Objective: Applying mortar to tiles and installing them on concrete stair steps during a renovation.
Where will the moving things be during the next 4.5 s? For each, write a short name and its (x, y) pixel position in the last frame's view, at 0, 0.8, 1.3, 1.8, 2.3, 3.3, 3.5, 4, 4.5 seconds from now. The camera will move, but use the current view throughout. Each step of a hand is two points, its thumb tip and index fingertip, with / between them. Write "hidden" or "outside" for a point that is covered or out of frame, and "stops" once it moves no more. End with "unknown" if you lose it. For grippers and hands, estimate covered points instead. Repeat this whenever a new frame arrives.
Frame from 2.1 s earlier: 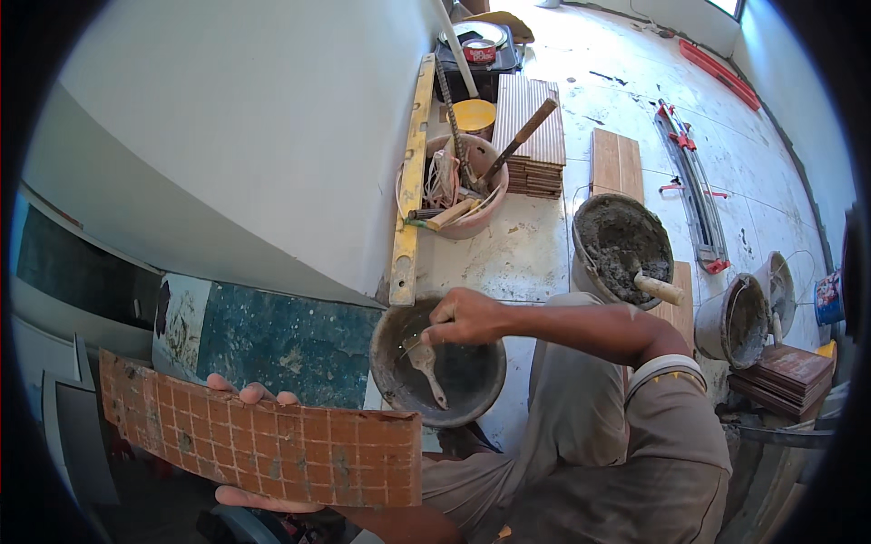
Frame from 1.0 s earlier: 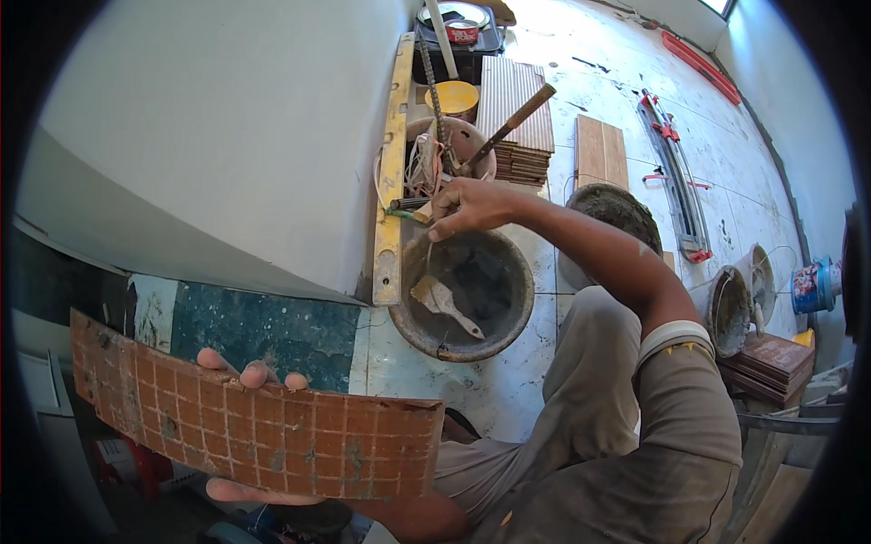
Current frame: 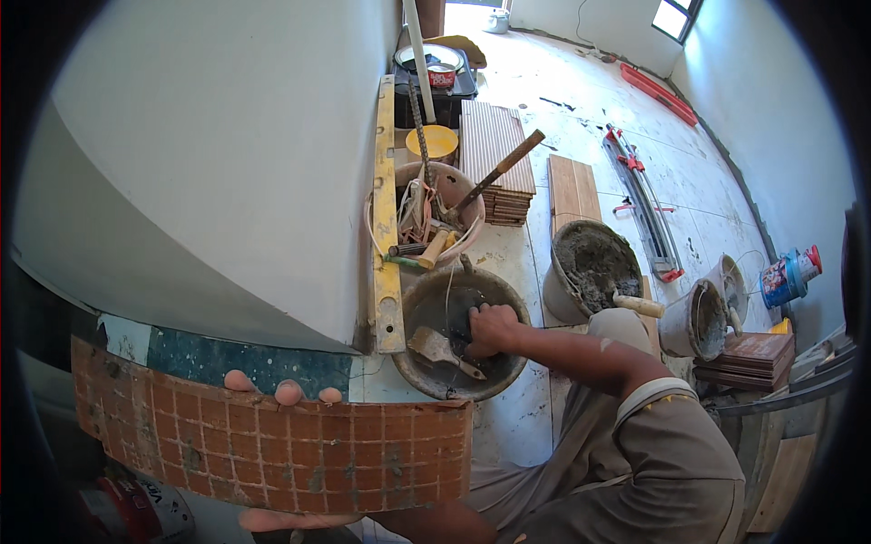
long brown tile with grid back: (265, 446) (283, 454) (314, 458) (337, 466) (337, 476) (347, 485) (349, 486) (352, 485) (340, 488)
black plastic scoop: (472, 321) (480, 309) (510, 297) (610, 255) (622, 249) (630, 246) (626, 247) (620, 243) (619, 234)
left hand: (248, 523)/(232, 376) (252, 512)/(227, 374) (204, 451)/(239, 387) (225, 474)/(253, 399) (224, 484)/(250, 413) unknown
right hand: (470, 351)/(479, 317) (497, 342)/(491, 299) (515, 330)/(519, 279) (610, 282)/(619, 238) (631, 273)/(631, 235) (635, 274)/(639, 234) (631, 274)/(637, 233) (627, 258)/(623, 231) (628, 253)/(620, 224)

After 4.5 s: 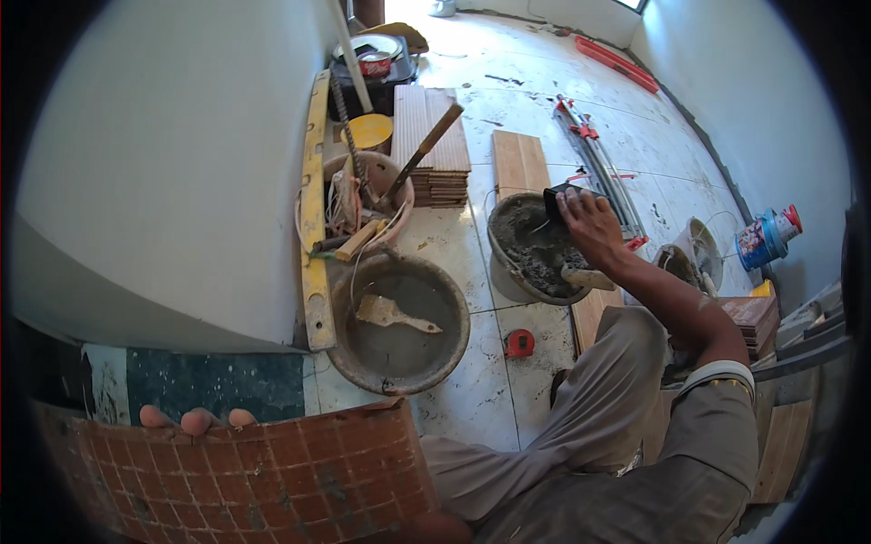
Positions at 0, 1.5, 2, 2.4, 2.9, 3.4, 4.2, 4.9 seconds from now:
long brown tile with grid back: (238, 483) (241, 455) (252, 444) (259, 442) (234, 452) (253, 423) (236, 461) (263, 410)
black plastic scoop: (559, 204) (393, 334) stops
wooden-handled trowel: (574, 276) (578, 256) (571, 205) (539, 236) (544, 239) (577, 237) (540, 260) (559, 214)
left hand: (127, 468)/(144, 413) (125, 456)/(156, 364) (127, 447)/(184, 339) (117, 443)/(180, 347) outside/(162, 423) (160, 409)/(206, 324) outside/(198, 392) (168, 401)/(224, 307)
right hand: (575, 223)/(563, 193) (588, 276)/(596, 270) (589, 224)/(599, 222) (548, 256)/(551, 249) (558, 281)/(558, 275) (594, 257)/(600, 256) (559, 292)/(558, 287) (593, 232)/(586, 227)

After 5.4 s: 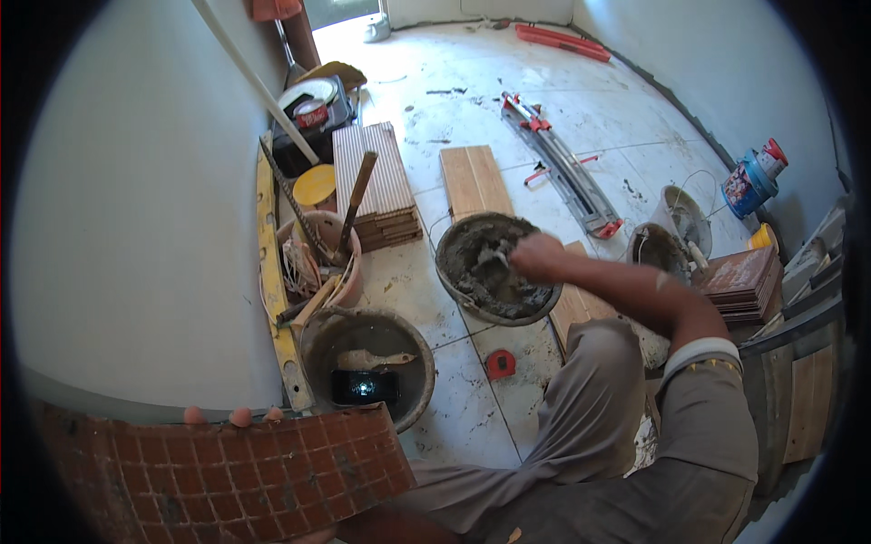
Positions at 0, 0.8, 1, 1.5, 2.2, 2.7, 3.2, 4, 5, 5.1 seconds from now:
long brown tile with grid back: (229, 479) (240, 505) (238, 506) (229, 484) (226, 485) (226, 475) (240, 520) (244, 465) (292, 377) (290, 381)
wooden-handled trowel: (501, 256) (478, 225) (474, 252) (491, 272) (483, 219) (466, 253) (502, 261) (482, 288) (516, 262) (516, 263)
left hand: (180, 502)/(190, 401) outside/(181, 438) outside/(188, 437) outside/(209, 421) (243, 543)/(199, 423) outside/(218, 407) outside/(189, 431) (222, 514)/(228, 378) (283, 506)/(358, 414) (281, 510)/(356, 416)
right hand: (524, 274)/(526, 268) (515, 229)/(511, 223) (496, 256)/(495, 250) (511, 291)/(513, 287) (522, 228)/(519, 225) (487, 267)/(486, 261) (524, 290)/(523, 278) (505, 300)/(504, 295) (533, 277)/(539, 266) (535, 276)/(540, 264)

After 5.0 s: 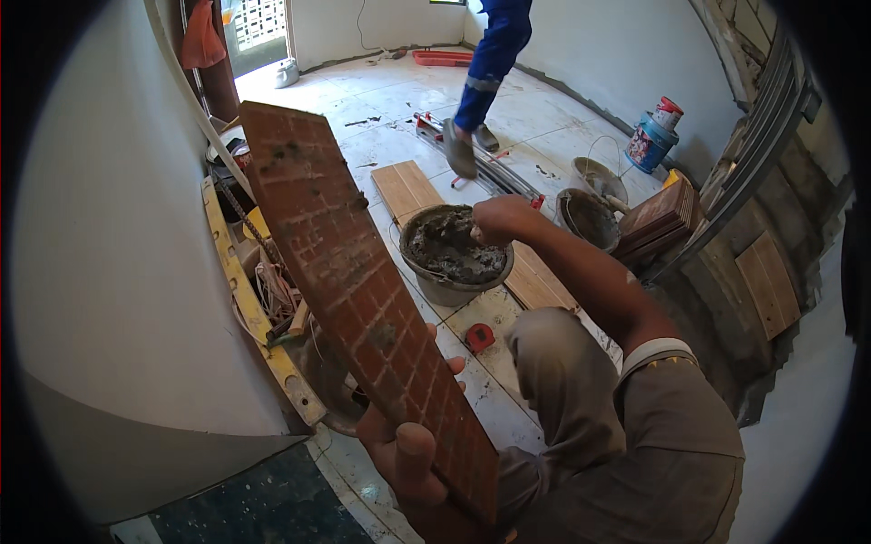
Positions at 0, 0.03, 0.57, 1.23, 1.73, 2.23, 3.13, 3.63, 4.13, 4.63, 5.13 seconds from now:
long brown tile with grid back: (361, 299) (359, 303) (306, 337) (317, 333) (275, 358) (284, 343) (317, 307) (358, 275) (364, 294) (347, 301) (345, 294)
wooden-handled trowel: (472, 234) (472, 235) (444, 254) (461, 238) (476, 256) (480, 254) (454, 214) (444, 221) (454, 267) (479, 232) (457, 237)
left hand: (396, 431)/(413, 342) (396, 436)/(411, 346) (346, 449)/(368, 370) (356, 454)/(367, 365) (324, 486)/(358, 390) (326, 461)/(367, 385) (389, 392)/(356, 346) (429, 341)/(380, 319) (371, 352)/(369, 307) (334, 346)/(351, 301) (343, 341)/(351, 301)
right hand: (491, 241)/(492, 233) (492, 240)/(492, 232) (457, 259)/(459, 257) (477, 245)/(482, 238) (485, 272)/(482, 252) (488, 268)/(485, 249) (472, 217)/(479, 212) (457, 219)/(451, 212) (473, 275)/(468, 271) (499, 246)/(499, 241) (476, 242)/(480, 238)

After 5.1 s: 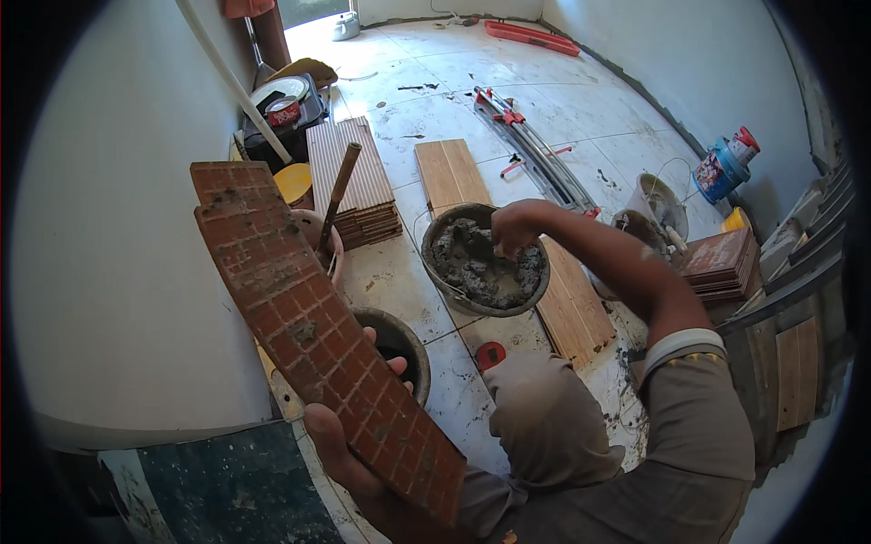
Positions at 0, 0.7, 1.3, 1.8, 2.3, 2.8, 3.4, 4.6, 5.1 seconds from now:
long brown tile with grid back: (313, 337) (325, 349) (342, 313) (339, 316) (337, 328) (351, 322) (361, 336) (345, 315) (337, 341)
wooden-handled trowel: (490, 245) (498, 287) (515, 244) (484, 285) (507, 255) (487, 205) (493, 248) (479, 273) (505, 267)
left hand: (293, 406)/(327, 336) (298, 400)/(332, 337) (320, 358)/(366, 316) (314, 364)/(345, 317) (320, 369)/(365, 326) (336, 364)/(375, 324) (348, 376)/(382, 332) (326, 347)/(365, 312) (316, 383)/(357, 332)
right hand: (509, 256)/(516, 250) (517, 302)/(517, 295) (536, 261)/(530, 245) (503, 296)/(502, 288) (537, 261)/(533, 255) (515, 221)/(508, 220) (516, 268)/(496, 255) (500, 282)/(500, 281) (545, 278)/(524, 273)

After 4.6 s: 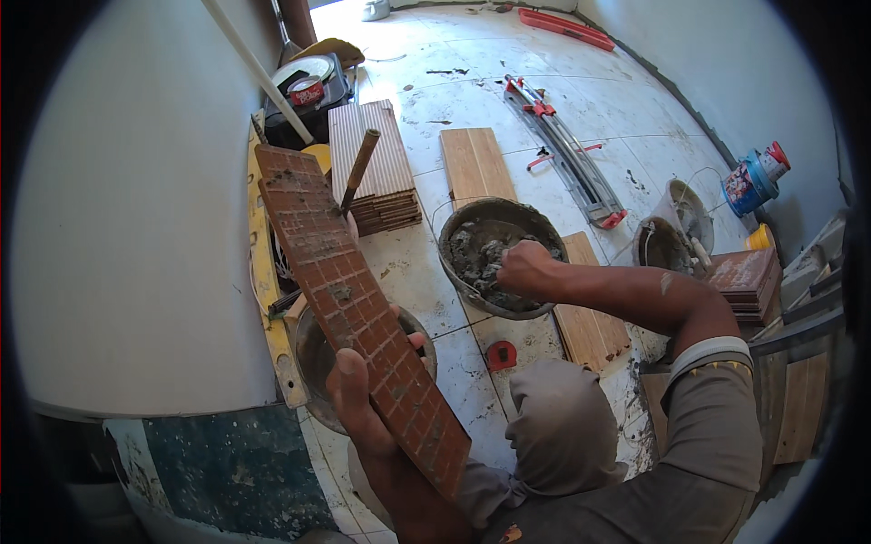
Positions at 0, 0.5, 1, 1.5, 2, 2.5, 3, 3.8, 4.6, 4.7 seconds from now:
long brown tile with grid back: (351, 313) (339, 343) (352, 324) (353, 315) (353, 327) (358, 322) (358, 314) (356, 323) (365, 318) (367, 318)
wooden-handled trowel: (497, 269) (524, 266) (528, 218) (474, 250) (517, 265) (513, 210) (468, 235) (512, 244) (507, 276) (513, 276)
left hand: (328, 347)/(373, 309) (314, 386)/(362, 331) (330, 362)/(380, 318) (332, 356)/(380, 316) (326, 362)/(371, 315) (332, 352)/(384, 310) (341, 349)/(384, 313) (337, 363)/(381, 322) (341, 347)/(390, 311) (343, 343)/(391, 309)
right hand: (518, 281)/(518, 279) (564, 281)/(543, 274) (573, 233)/(549, 232) (508, 255)/(514, 253) (553, 279)/(528, 274) (563, 220)/(531, 222) (503, 244)/(501, 243) (559, 260)/(527, 252) (530, 294)/(531, 283) (536, 299)/(536, 288)

